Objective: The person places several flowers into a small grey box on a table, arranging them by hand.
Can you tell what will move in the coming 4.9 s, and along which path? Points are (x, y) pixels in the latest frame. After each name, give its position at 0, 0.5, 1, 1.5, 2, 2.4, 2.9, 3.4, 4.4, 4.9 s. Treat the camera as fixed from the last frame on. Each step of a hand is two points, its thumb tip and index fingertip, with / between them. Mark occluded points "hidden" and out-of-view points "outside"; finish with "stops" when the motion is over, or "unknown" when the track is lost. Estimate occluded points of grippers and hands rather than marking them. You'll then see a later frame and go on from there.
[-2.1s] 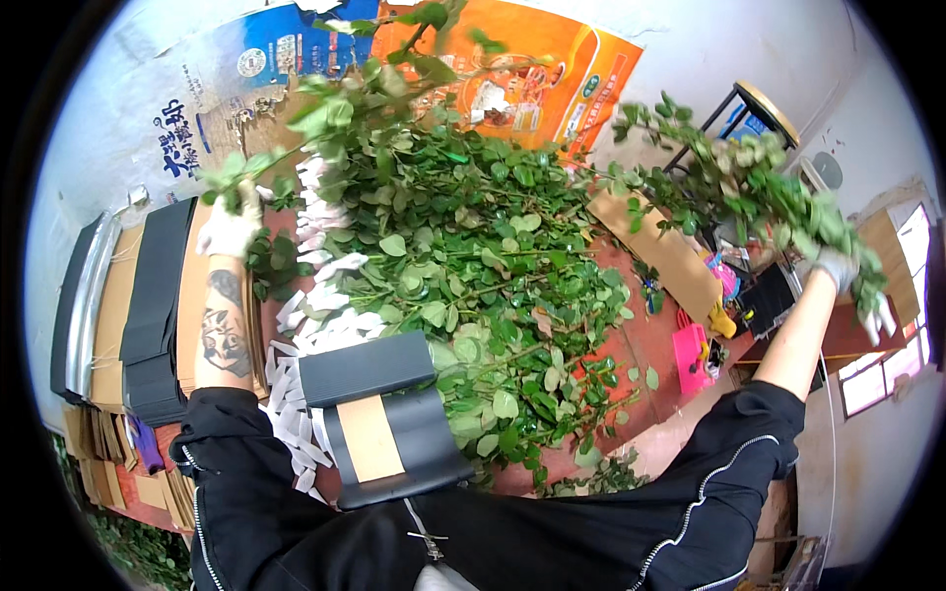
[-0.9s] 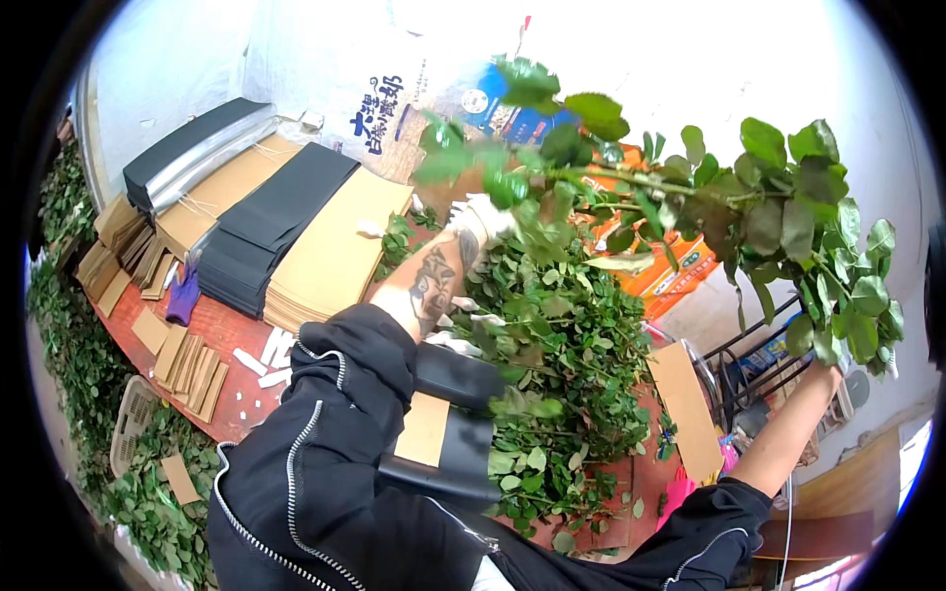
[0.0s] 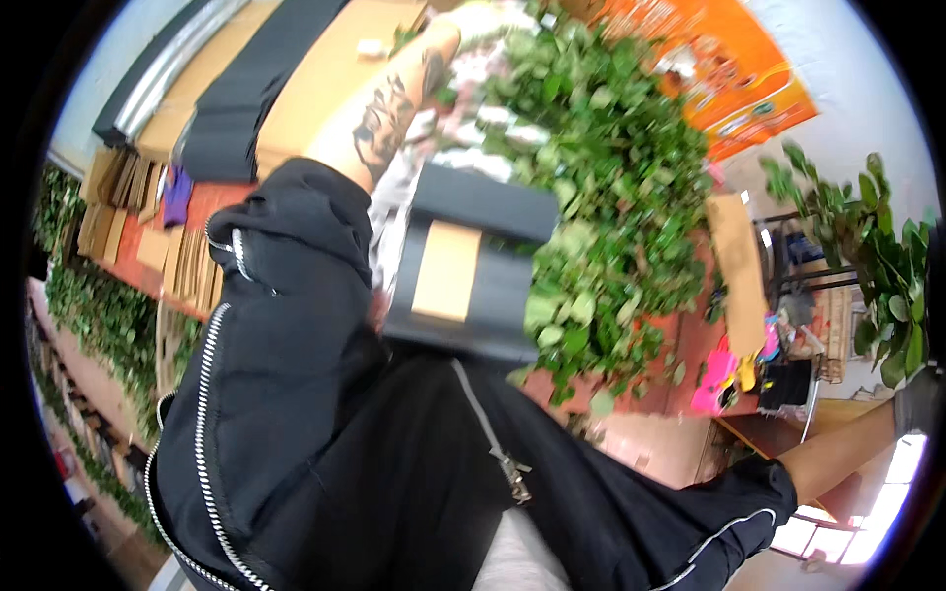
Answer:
bunch of leafy pink roses: (872, 259) (595, 294) (527, 292) (530, 268) (533, 269) (545, 281) (532, 286) (535, 277) (544, 267) (520, 266)
left hand: (522, 26)/(521, 23) (359, 147)/(375, 125) (460, 353)/(450, 324) (454, 327)/(451, 305) (451, 274)/(450, 238) (431, 279)/(433, 258) (455, 261)/(460, 250) (444, 277)/(442, 257) (420, 270)/(438, 249) (426, 276)/(444, 258)
right hand: (879, 312)/(892, 279) (582, 287)/(565, 264) (518, 293)/(509, 254) (499, 256)/(498, 237) (523, 243)/(527, 224) (501, 297)/(490, 274) (622, 295)/(623, 267) (522, 265)/(513, 249) (470, 305)/(472, 290) (452, 314)/(455, 306)

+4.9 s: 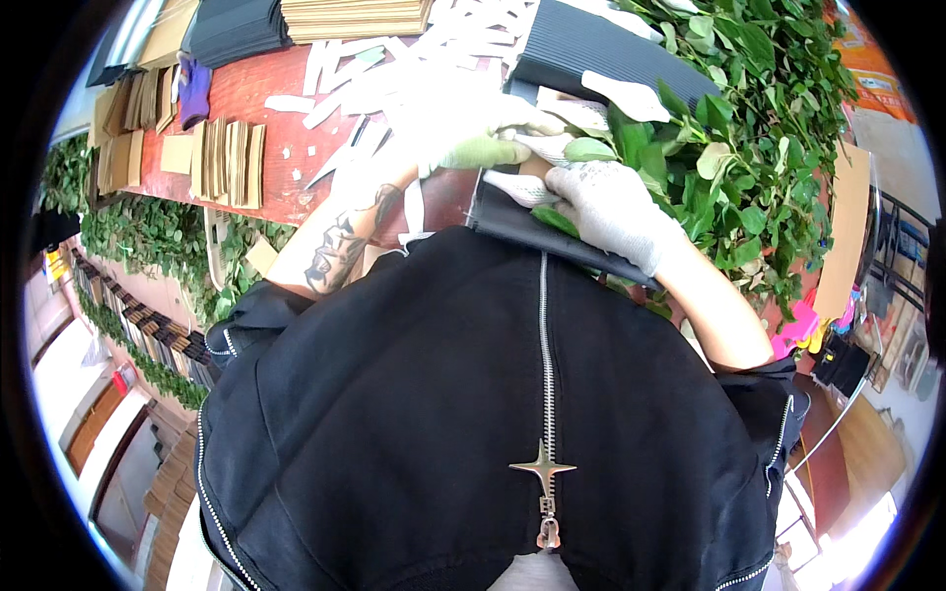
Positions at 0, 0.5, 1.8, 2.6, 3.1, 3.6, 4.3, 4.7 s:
bunch of leafy pink roses: (658, 163) (652, 169) (650, 172) (652, 170) (679, 170) (663, 167) stops
dark grey corrugated wrapper box: (591, 140) (591, 140) (576, 162) (582, 165) (591, 165) (593, 149) stops
left hand: (530, 152)/(557, 130) (483, 241)/(471, 210) (488, 261)/(468, 247) (511, 236)/(469, 230) (498, 224)/(479, 217) (447, 191)/(449, 185) (532, 143)/(519, 149) (537, 151)/(516, 160)
right hand: (560, 206)/(565, 195) (555, 195)/(554, 196) (541, 175)/(540, 168) (532, 167)/(537, 166) (578, 191)/(582, 180) (582, 205)/(558, 177) (583, 206)/(558, 177) (581, 213)/(563, 190)

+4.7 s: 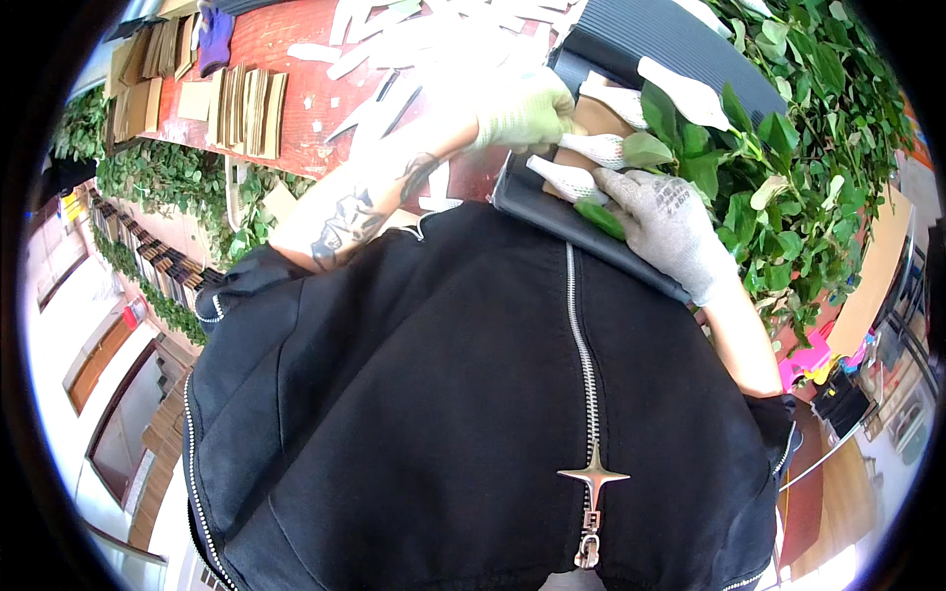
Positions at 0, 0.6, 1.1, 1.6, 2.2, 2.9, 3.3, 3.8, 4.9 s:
bunch of leafy pink roses: (702, 174) (704, 173) (703, 177) (718, 178) (704, 176) (704, 181) (698, 184) stops
white mesh bud sleeve: (562, 177) (562, 177) (433, 118) hidden hidden hidden hidden hidden hidden
left hand: (577, 129)/(553, 135) (550, 128)/(528, 115) (453, 132)/(450, 116) (550, 246)/(576, 218) (561, 162)/(575, 138) (554, 164)/(587, 159) (563, 167)/(593, 172) (584, 221)/(581, 193) (559, 100)/(570, 86)
right hand: (615, 203)/(599, 175) (606, 199)/(581, 163) (598, 197)/(585, 163) (634, 184)/(636, 155) (616, 181)/(610, 164) (615, 180)/(610, 159) (609, 197)/(609, 188) (645, 164)/(643, 139) (636, 153)/(622, 121)

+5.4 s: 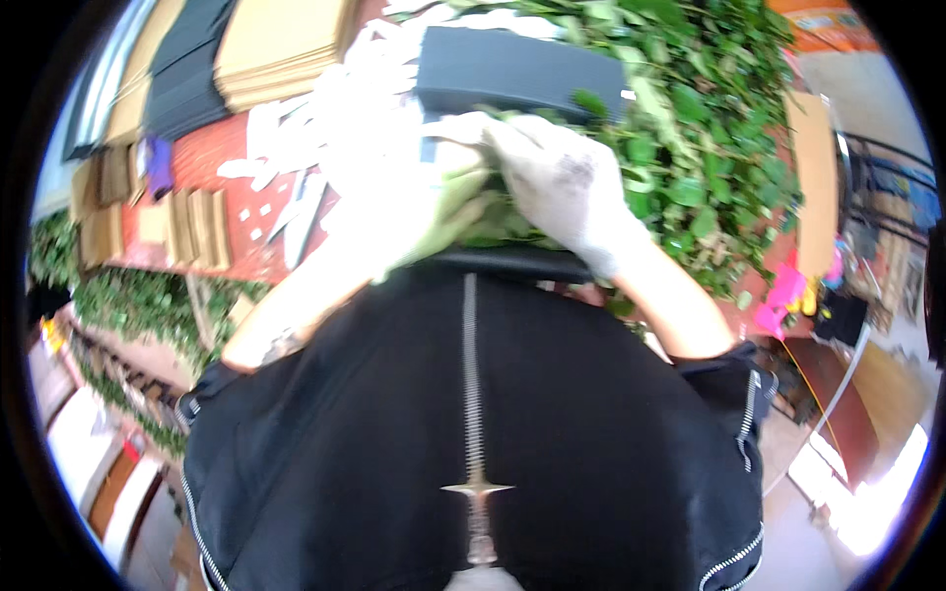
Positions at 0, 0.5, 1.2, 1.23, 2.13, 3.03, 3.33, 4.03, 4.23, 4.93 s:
bunch of leafy pink roses: (591, 185) (574, 200) (593, 195) (588, 192) (571, 196) (580, 202) (577, 194) (567, 199) (560, 201) (581, 203)
long-stemmed rose with white net sleeve: hidden hidden hidden hidden hidden hidden hidden outside outside (766, 23)
left hand: (477, 201)/(477, 179) (471, 213)/(469, 191) (490, 213)/(475, 200) (490, 213)/(475, 201) (367, 128)/(378, 105) (473, 186)/(476, 139) (479, 193)/(479, 145) (484, 205)/(476, 154) stops
right hand: (512, 154)/(496, 140) (805, 129)/(814, 97) (531, 147)/(505, 125) (532, 148)/(503, 126) (518, 155)/(494, 133) (593, 153)/(598, 147) (608, 179)/(607, 175) outside outside (750, 3)/outside

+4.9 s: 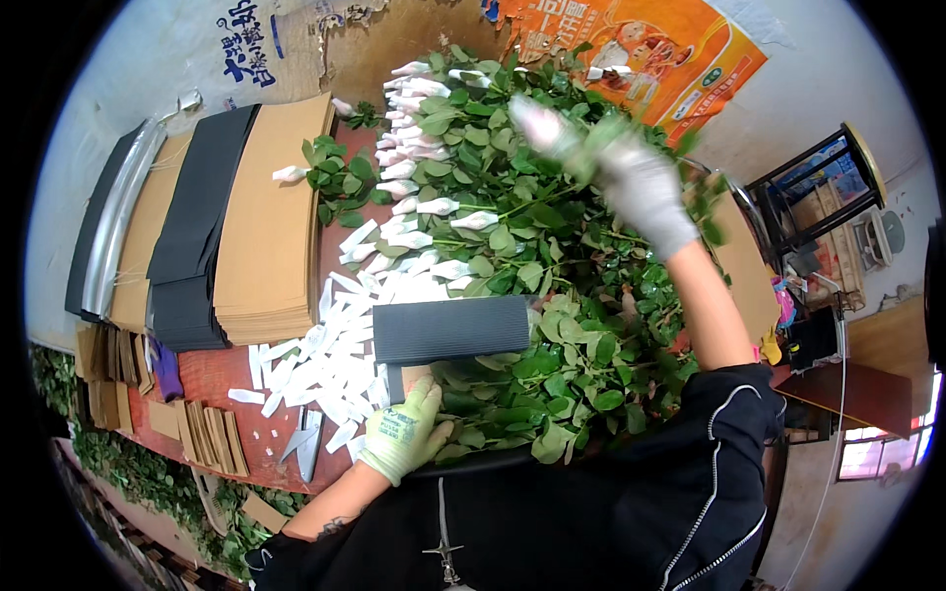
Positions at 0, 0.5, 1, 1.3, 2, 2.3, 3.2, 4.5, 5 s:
bunch of leafy pink roses: (525, 399) (515, 402) (519, 398) (531, 398) (558, 404) (558, 404) (558, 404) (520, 405) (522, 396)
long-stemmed rose with white net sleeve: (636, 174) (572, 235) (780, 149) (830, 197) (914, 194) (916, 205) (902, 225) (544, 375) (618, 309)
long-stemmed rose with white net sleeve: hidden hidden (593, 117) (667, 149) (756, 147) (763, 113) (505, 118) hidden hidden
left hand: (448, 426)/(435, 387) (448, 429)/(434, 387) (446, 423)/(433, 383) (451, 422)/(441, 383) (657, 216)/(655, 167) (686, 148)/(685, 128) (368, 174)/(382, 119) (460, 425)/(435, 387) (466, 435)/(436, 394)
right hand: (616, 171)/(599, 146) (528, 218)/(517, 214) (837, 148)/(844, 140) (887, 240)/(896, 233) unknown

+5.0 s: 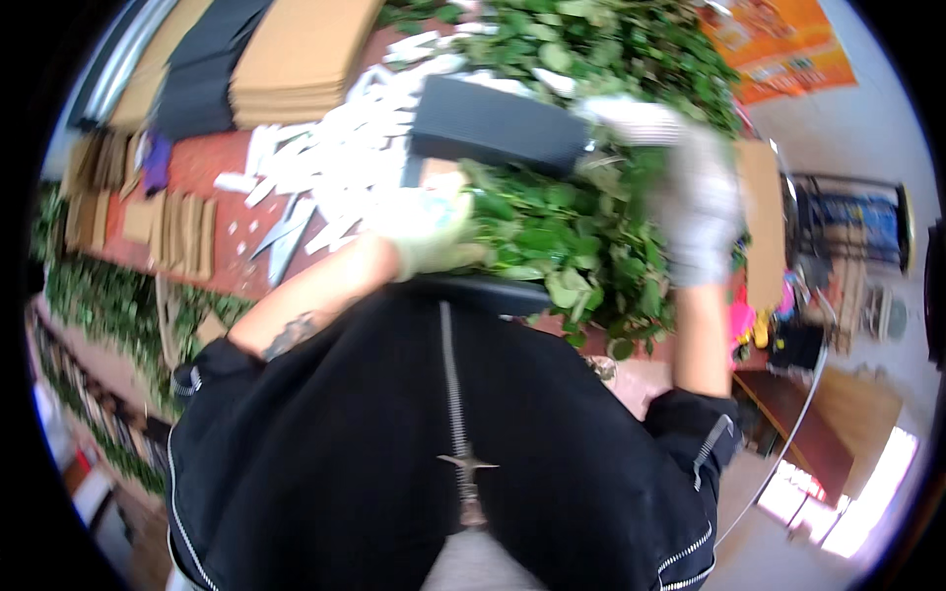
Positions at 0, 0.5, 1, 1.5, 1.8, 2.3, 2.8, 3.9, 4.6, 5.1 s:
bunch of leafy pink roses: (547, 233) (546, 229) (527, 239) (521, 234) (531, 228) (533, 219) (544, 213) stops
long-stemmed rose with white net sleeve: (680, 170) (582, 191) (582, 204) (584, 208) (589, 204) (557, 197) (557, 197) (565, 201) stops
left hand: (477, 252)/(457, 201) (496, 252)/(468, 222) (441, 176)/(447, 153) (324, 164)/(329, 141) (448, 211)/(460, 179) (452, 227)/(453, 215) (455, 271)/(448, 256) (453, 287)/(436, 261) (467, 272)/(447, 246) (469, 240)/(449, 216)
right hand: (663, 154)/(661, 123) (514, 179)/(490, 155) (495, 180)/(486, 162) (489, 177)/(479, 161) (488, 184)/(481, 168) (472, 260)/(471, 255) (468, 263)/(480, 257) (478, 221)/(478, 204) (479, 194)/(483, 187) (480, 174)/(486, 166)

